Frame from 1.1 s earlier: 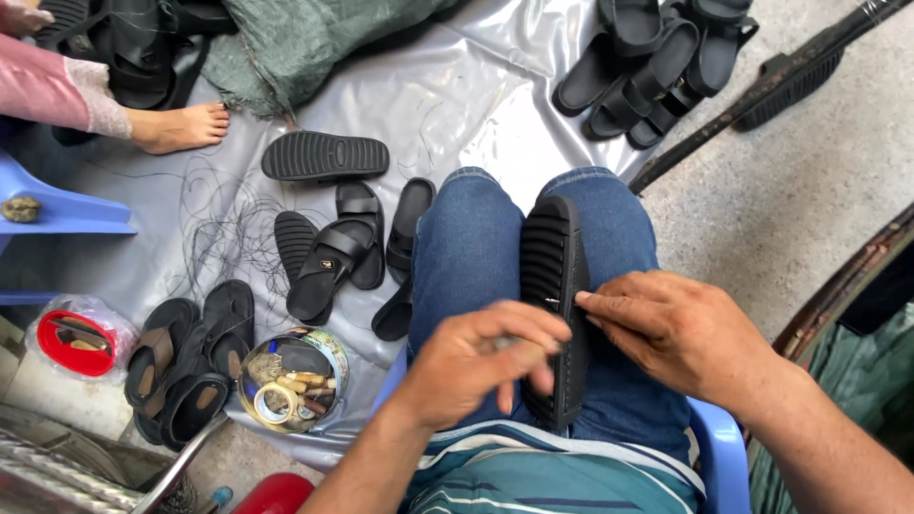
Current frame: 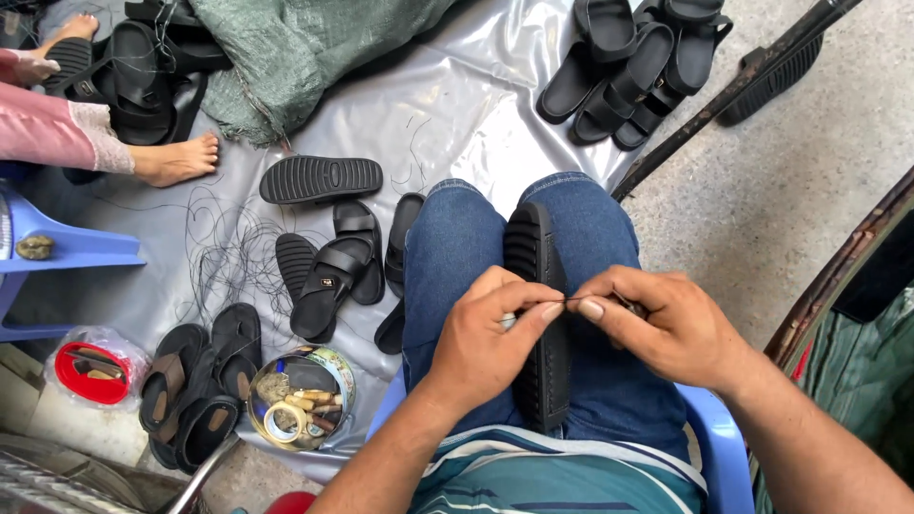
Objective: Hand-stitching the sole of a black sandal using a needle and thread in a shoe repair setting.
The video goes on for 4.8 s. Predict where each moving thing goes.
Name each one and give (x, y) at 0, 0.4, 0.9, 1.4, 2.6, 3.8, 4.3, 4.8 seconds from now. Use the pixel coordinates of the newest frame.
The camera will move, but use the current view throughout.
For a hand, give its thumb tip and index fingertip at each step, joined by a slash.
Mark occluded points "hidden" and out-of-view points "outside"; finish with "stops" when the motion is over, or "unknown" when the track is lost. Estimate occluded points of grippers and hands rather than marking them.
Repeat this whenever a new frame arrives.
stitching needle awl: (574, 298) (571, 317) (570, 307) (570, 298) hidden hidden (534, 305) (537, 301)
left hand: (556, 309)/(560, 296) (539, 352)/(541, 346) (497, 341)/(508, 314) (534, 361)/(528, 305) (541, 331)/(532, 310) (547, 337)/(540, 316) (532, 340)/(531, 317) (514, 319)/(519, 305)
right hand: (580, 313)/(566, 312) (577, 339)/(579, 339) (580, 319)/(573, 305) (569, 301)/(564, 295) (607, 320)/(554, 293) (601, 320)/(561, 298) (574, 316)/(560, 299) (581, 327)/(556, 300)

